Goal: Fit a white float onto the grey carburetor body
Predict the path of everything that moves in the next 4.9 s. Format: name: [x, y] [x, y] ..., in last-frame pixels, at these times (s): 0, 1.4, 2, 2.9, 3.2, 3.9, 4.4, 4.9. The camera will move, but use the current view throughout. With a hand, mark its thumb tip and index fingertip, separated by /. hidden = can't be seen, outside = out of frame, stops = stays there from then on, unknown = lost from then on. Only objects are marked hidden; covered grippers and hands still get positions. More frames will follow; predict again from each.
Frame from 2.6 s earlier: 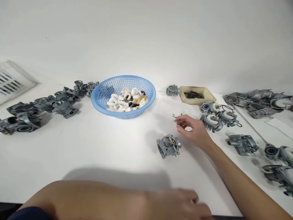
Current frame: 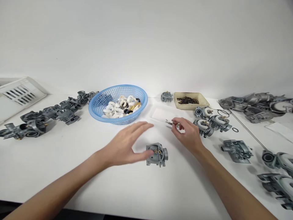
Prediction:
white plastic float: hidden hidden [149, 117] [143, 137] [143, 136] [164, 141] [161, 143] [164, 137]
small metal pin: [169, 122] hidden hidden [163, 138] [163, 138] hidden hidden hidden
left hand: [150, 149]/[153, 126] [133, 106]/[133, 102] [146, 123]/[147, 120] [145, 141]/[144, 133] [144, 139]/[145, 133] [145, 139]/[152, 134] [144, 145]/[155, 135] [158, 168]/[155, 151]
right hand: [175, 125]/[172, 122] [167, 114]/[166, 118] [167, 115]/[166, 120] [166, 137]/[164, 139] [165, 138]/[163, 139] [163, 142]/[161, 139] [165, 151]/[158, 140] [165, 143]/[163, 132]

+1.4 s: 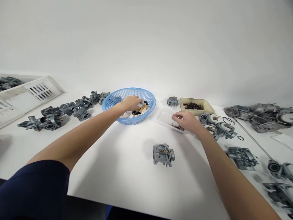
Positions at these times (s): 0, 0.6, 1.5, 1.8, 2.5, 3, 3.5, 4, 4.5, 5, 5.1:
white plastic float: hidden [160, 119] [150, 137] [151, 136] [171, 142] [168, 145] [171, 138] [163, 153] stops
left hand: [142, 108]/[141, 104] [156, 123]/[157, 121] [152, 141]/[152, 134] [151, 139]/[153, 134] [152, 140]/[159, 135] [152, 144]/[162, 136] [165, 167]/[162, 151] [163, 168]/[162, 151] [167, 161]/[165, 145] [165, 158]/[167, 145] [165, 158]/[167, 145]
right hand: [174, 117]/[172, 121] [175, 118]/[174, 123] [173, 139]/[170, 140] [172, 139]/[170, 141] [169, 143]/[168, 140] [171, 152]/[165, 141] [173, 144]/[170, 133] [166, 159]/[164, 142] [174, 142]/[173, 143] [172, 144]/[172, 141] [172, 144]/[172, 143]

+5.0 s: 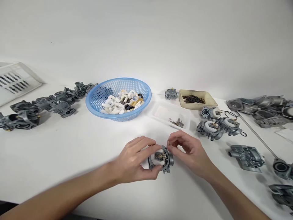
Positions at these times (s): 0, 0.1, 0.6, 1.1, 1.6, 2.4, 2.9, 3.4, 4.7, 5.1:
left hand: [160, 164]/[163, 148] [160, 163]/[163, 148] [161, 165]/[162, 149] [165, 168]/[165, 151] [166, 168]/[166, 151] [162, 164]/[165, 153] [161, 164]/[165, 152] [159, 163]/[165, 152] stops
right hand: [169, 146]/[169, 143] [169, 146]/[169, 145] [168, 147]/[168, 145] [168, 146]/[168, 145] [168, 146]/[168, 145] [169, 147]/[167, 148] [171, 153]/[166, 153] [171, 154]/[165, 156] [171, 155]/[166, 155] [171, 156]/[166, 157]

